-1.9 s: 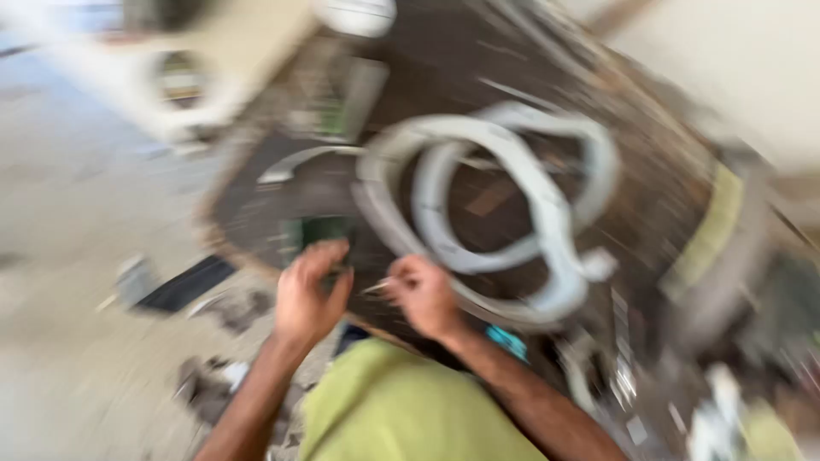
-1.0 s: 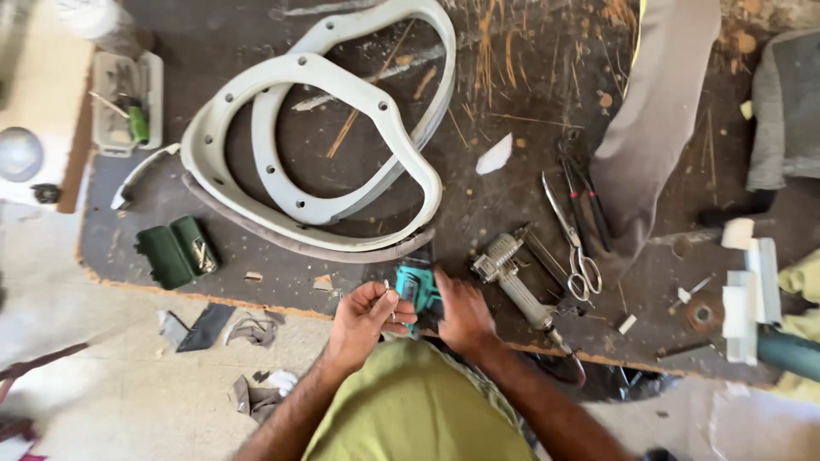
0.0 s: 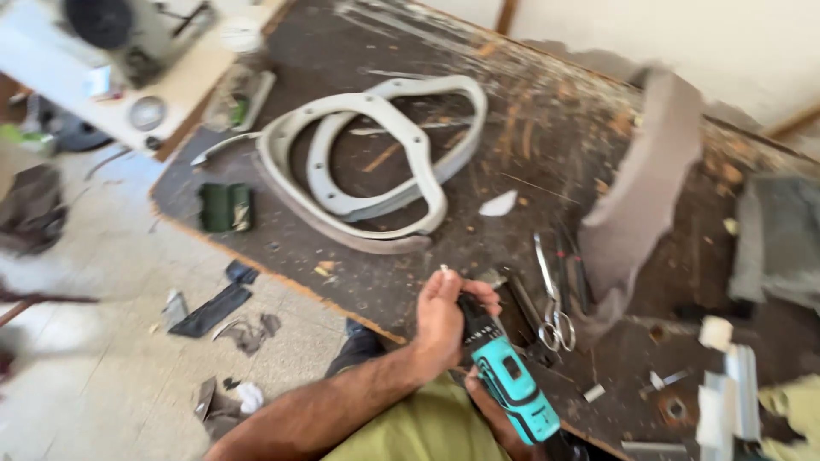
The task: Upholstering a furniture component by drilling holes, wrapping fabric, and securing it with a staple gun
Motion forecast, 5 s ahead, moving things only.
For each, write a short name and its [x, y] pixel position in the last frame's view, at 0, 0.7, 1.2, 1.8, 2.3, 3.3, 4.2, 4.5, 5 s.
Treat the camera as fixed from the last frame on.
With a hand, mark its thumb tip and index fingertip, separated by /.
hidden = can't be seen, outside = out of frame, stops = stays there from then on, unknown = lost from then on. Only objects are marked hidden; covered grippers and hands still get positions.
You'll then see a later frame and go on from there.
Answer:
teal cordless drill: [507, 378] [489, 376] [470, 388] [422, 350] [401, 350] [350, 264] [338, 250] [346, 257] [348, 257]
grey armrest loop with brown pad: [350, 173] [350, 173] [350, 173] [350, 173] [355, 174] [336, 252] [351, 251] stops
metal screwdriver bit: [446, 271] [431, 267] [421, 275] [391, 258] [389, 268] hidden [319, 248] [325, 253] [325, 254]
left hand: [452, 271]/[466, 287] [446, 267]/[455, 289] [456, 288]/[437, 301] [358, 230]/[367, 232] [286, 183]/[279, 190] [271, 240]/[270, 230] [284, 247]/[286, 249] stops
right hand: [469, 379]/[481, 366] [455, 371]/[474, 368] [455, 356]/[460, 366] [400, 344]/[417, 343] [401, 355]/[406, 360] [339, 290]/[353, 270] [334, 279]/[342, 259] [338, 284]/[356, 275] [341, 287]/[357, 271]

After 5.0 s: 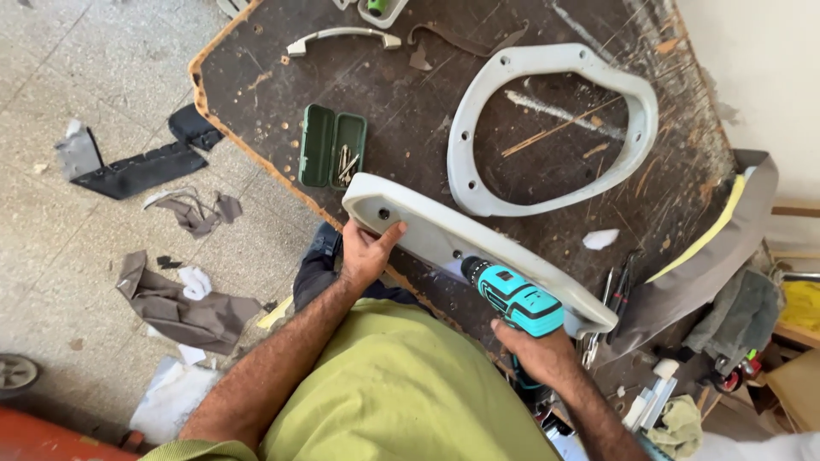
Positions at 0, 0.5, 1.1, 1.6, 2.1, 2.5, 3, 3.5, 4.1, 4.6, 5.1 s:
teal cordless drill: [518, 298] [520, 313] [494, 353] [479, 375] [505, 377] [528, 380] [510, 363] [528, 382] [528, 402] [506, 364] [470, 343]
grey armrest loop with brown pad: [477, 254] [487, 238] [509, 150] [516, 142] [513, 146] [513, 146] [513, 146] [513, 146] [513, 146] [513, 146] [494, 138]
metal screwdriver bit: [460, 259] hidden hidden hidden hidden [549, 315] [578, 330] [569, 326] [558, 320] [534, 283] [467, 249]
left hand: [403, 225]/[383, 207] [407, 220]/[385, 205] [470, 265]/[450, 283] [512, 232]/[499, 231] [470, 229]/[471, 225] [553, 301]/[547, 311] [580, 316]/[586, 331] [576, 315]/[578, 336] [602, 362]/[586, 361] [595, 327]/[580, 324] [406, 105]/[372, 76]
right hand: [494, 322]/[497, 296] [494, 332]/[501, 314] [470, 373]/[473, 365] [434, 414]/[447, 408] [457, 429]/[476, 418] [510, 386]/[520, 373] [504, 357]/[510, 361] [512, 383]/[520, 370] [538, 384]/[533, 387] [503, 352]/[508, 352] [495, 340]/[475, 327]

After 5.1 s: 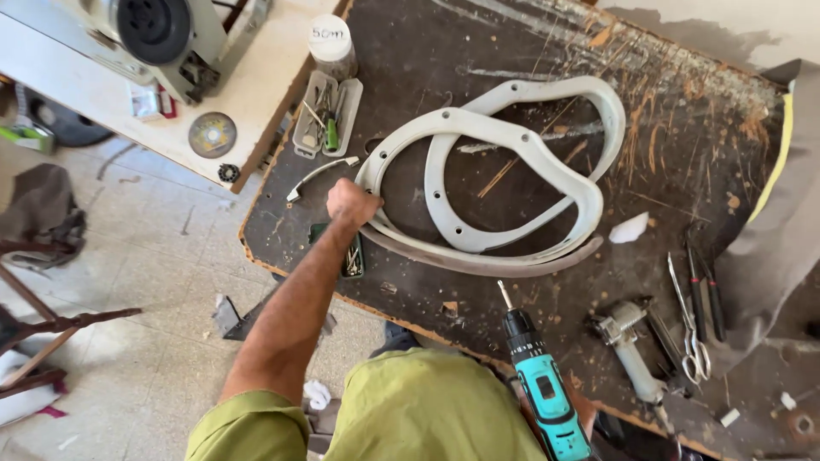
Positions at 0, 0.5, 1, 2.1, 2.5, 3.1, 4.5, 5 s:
teal cordless drill: [545, 391] [505, 355] [513, 358] [432, 335] [422, 328] [419, 324] [450, 324] [590, 432]
grey armrest loop with brown pad: [478, 192] [515, 212] [510, 323] [511, 318] [508, 313] [508, 312] [522, 304] [480, 283]
metal screwdriver bit: [505, 296] [473, 277] hidden hidden hidden hidden hidden [523, 348]
left hand: [379, 204]/[351, 195] [405, 215]/[409, 201] [385, 286]/[392, 274] [396, 306]/[389, 285] [389, 303]/[380, 285] [389, 302]/[379, 285] [401, 298]/[388, 280] [410, 278]/[393, 262]
right hand: [568, 380]/[546, 372] [488, 366]/[499, 350] [488, 379]/[493, 351] [399, 349]/[415, 349] [398, 348]/[412, 350] [404, 342]/[421, 353] [431, 353]/[441, 338] [574, 446]/[579, 405]

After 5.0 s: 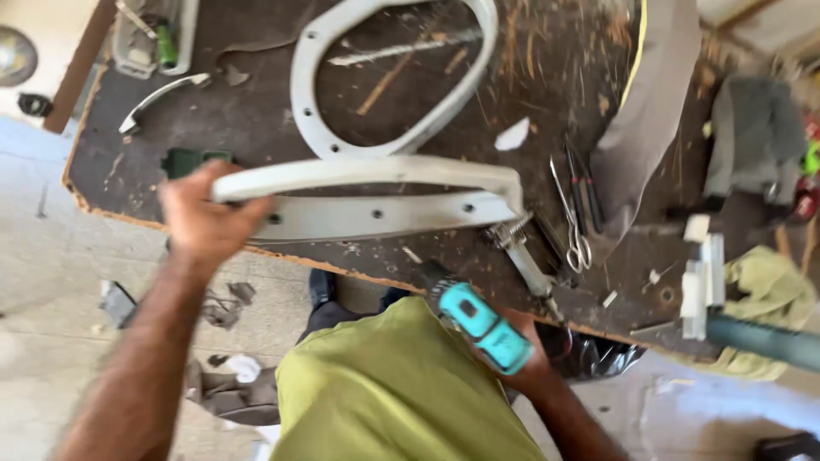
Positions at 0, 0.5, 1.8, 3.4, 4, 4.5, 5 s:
teal cordless drill: [479, 323] [519, 293] [523, 213] [586, 327] [629, 292] [629, 292] hidden
grey armrest loop with brown pad: [365, 199] [432, 204] [410, 158] hidden [382, 218] [277, 344] outside
left hand: [270, 189]/[247, 174] [347, 187]/[322, 180] [409, 137]/[404, 143] unknown
right hand: [465, 338]/[469, 300] [497, 311]/[506, 322] [492, 221]/[495, 239] [628, 321]/[596, 295] [588, 295]/[596, 273] [383, 383]/[352, 357] outside

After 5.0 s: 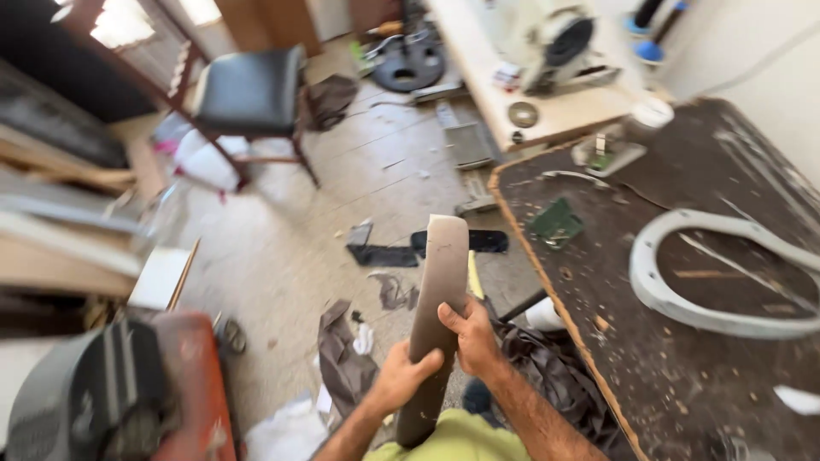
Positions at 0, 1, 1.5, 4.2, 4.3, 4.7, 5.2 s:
grey armrest loop with brown pad: [436, 327] [418, 318] [402, 292] [215, 167] [208, 169] [170, 177] [29, 129]
left hand: [434, 349]/[439, 356] [430, 334]/[436, 345] [375, 260]/[437, 257] unknown
right hand: [441, 304]/[438, 299] [453, 196]/[446, 191] [484, 415]/[459, 418] [176, 129]/[189, 150] unknown

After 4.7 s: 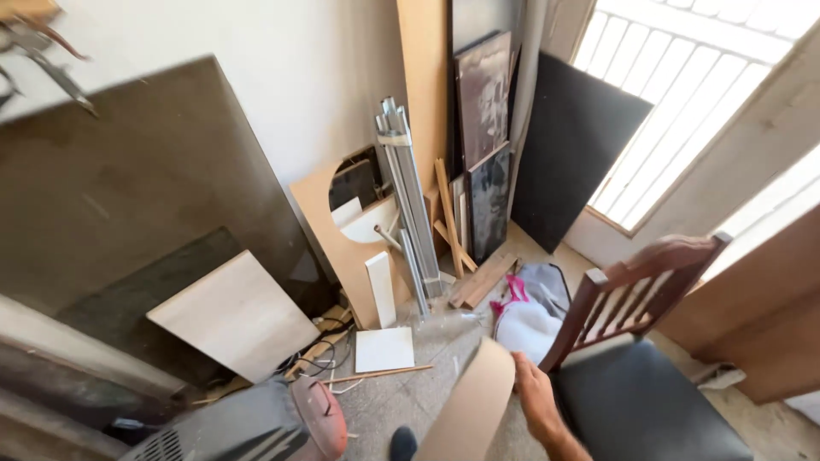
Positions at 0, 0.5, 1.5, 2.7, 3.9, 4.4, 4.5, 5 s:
grey armrest loop with brown pad: [468, 407] [451, 292] [403, 193] [416, 198] hidden hidden hidden hidden
right hand: [518, 354]/[501, 357] [430, 265]/[428, 256] [436, 148]/[443, 131] [493, 280]/[504, 276] unknown

